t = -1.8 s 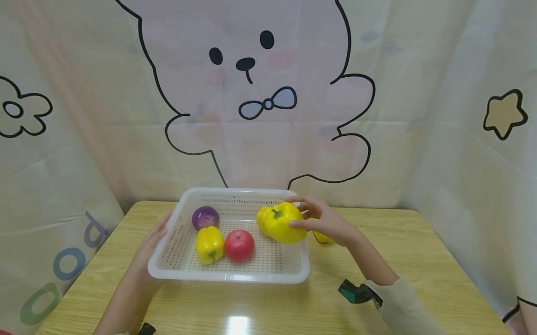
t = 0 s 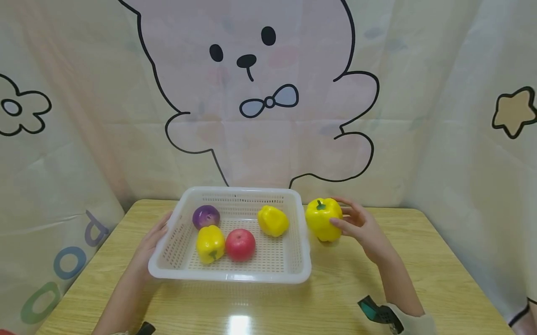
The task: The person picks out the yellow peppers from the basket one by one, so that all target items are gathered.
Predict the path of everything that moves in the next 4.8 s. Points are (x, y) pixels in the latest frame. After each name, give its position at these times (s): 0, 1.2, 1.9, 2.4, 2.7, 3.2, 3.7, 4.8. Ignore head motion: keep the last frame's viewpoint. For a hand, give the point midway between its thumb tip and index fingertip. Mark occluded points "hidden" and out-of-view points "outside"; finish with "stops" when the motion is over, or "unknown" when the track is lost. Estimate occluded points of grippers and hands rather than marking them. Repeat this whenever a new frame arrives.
yellow bell pepper: (324, 218) (347, 213) (357, 213) (362, 215) (364, 217) (364, 221) (363, 225) (362, 228)
right hand: (336, 210) (361, 203) (370, 203) (374, 204) (374, 206) (375, 211) (372, 214) (370, 218)

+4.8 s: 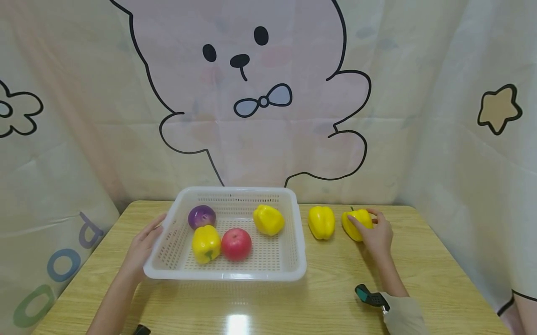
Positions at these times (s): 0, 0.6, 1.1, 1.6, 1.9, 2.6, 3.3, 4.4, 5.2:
right hand: (365, 215) (364, 217) (364, 217) (364, 217) (365, 217) (369, 213) (372, 208) (360, 203) (341, 208)

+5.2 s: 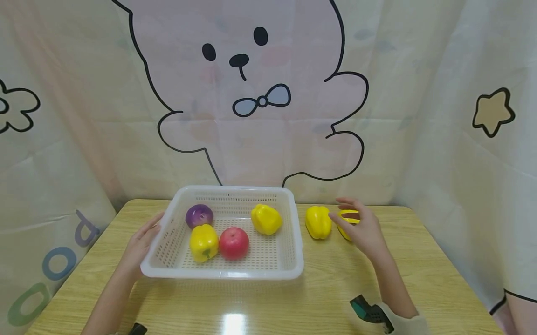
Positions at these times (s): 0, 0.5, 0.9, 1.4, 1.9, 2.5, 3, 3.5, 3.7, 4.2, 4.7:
yellow bell pepper: (267, 220) (267, 220) (267, 220) (267, 220) (267, 220) (267, 220) (267, 220) (263, 219) (262, 222) (258, 225) (257, 225)
right hand: (338, 208) (328, 210) (315, 207) (295, 202) (282, 199) (270, 199) (264, 202) (262, 206) (261, 209) (258, 214) (256, 215)

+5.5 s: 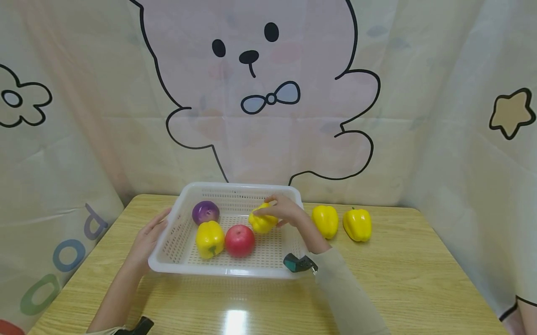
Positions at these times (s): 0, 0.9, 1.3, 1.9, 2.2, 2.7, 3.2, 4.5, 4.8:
yellow bell pepper: (263, 219) (264, 216) (265, 215) (265, 213) (266, 213) (271, 215) (278, 217) (298, 220) (303, 222)
right hand: (263, 209) (265, 207) (266, 205) (269, 205) (271, 205) (276, 207) (284, 209) (308, 214) (313, 216)

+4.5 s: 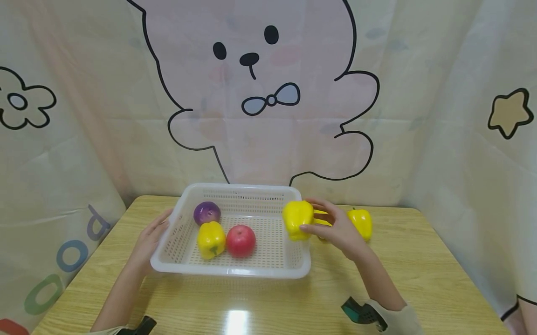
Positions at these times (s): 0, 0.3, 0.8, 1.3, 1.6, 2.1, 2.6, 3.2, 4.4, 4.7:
yellow bell pepper: (298, 220) (303, 222) (312, 225) (317, 227) (319, 228) (324, 232) (327, 236) (329, 239) (331, 248) (333, 251)
right hand: (308, 214) (313, 215) (323, 219) (329, 222) (332, 224) (337, 227) (341, 231) (343, 234) (345, 245) (345, 248)

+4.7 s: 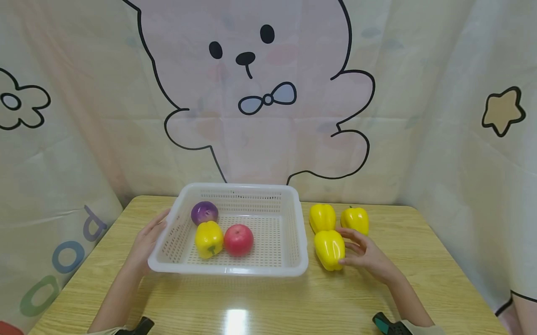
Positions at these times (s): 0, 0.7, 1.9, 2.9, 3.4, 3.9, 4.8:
right hand: (342, 246) (344, 251) (346, 250) (355, 249) (356, 248) (355, 245) (344, 237)

